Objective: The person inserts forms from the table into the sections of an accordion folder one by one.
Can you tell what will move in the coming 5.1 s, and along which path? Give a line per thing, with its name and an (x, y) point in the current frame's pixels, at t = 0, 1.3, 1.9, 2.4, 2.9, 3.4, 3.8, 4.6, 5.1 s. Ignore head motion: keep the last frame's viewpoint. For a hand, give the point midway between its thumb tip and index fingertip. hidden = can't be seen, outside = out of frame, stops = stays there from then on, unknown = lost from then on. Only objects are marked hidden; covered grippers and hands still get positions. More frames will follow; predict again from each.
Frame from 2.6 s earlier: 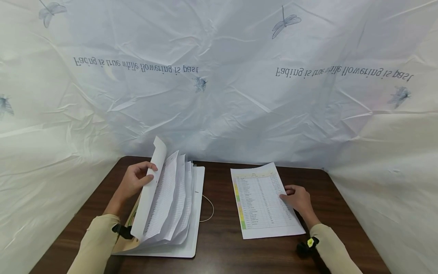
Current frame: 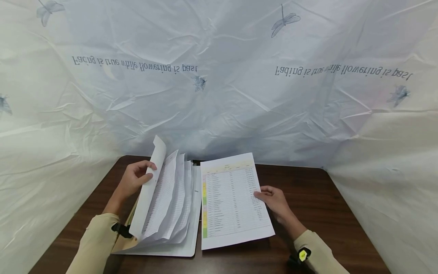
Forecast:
printed paper form with colored margin: (233, 200) (225, 198) (222, 199) (220, 203) (217, 200) (211, 200) (206, 201) (202, 202) (199, 203)
right hand: (257, 193) (247, 191) (244, 190) (241, 191) (238, 190) (235, 194) (232, 197) (221, 199) (212, 201)

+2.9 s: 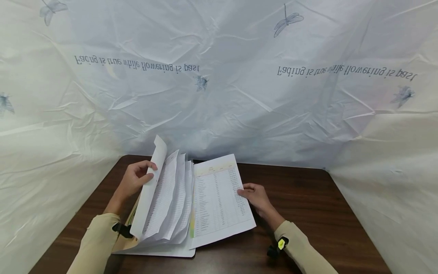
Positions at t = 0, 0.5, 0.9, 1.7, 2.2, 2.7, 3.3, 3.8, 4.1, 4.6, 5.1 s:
printed paper form with colored margin: (218, 200) (212, 200) (207, 201) (203, 202) (200, 203) (198, 203) (195, 204) (193, 204) (192, 204) (192, 204) hidden
right hand: (240, 191) (236, 194) (233, 197) (222, 199) (213, 201) (206, 202) (199, 201) (195, 202) (193, 201) (193, 202) (201, 199)

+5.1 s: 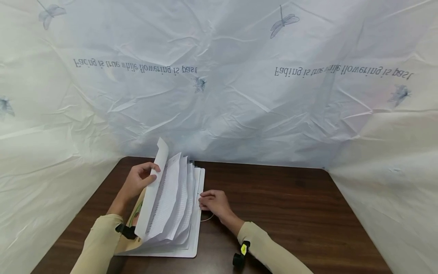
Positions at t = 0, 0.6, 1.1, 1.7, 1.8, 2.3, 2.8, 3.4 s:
left hand: (157, 175) (162, 175) (169, 178) (177, 182) (179, 184) (188, 190) (194, 192) (190, 202)
right hand: (200, 200) (205, 206) (201, 217) (200, 223) stops

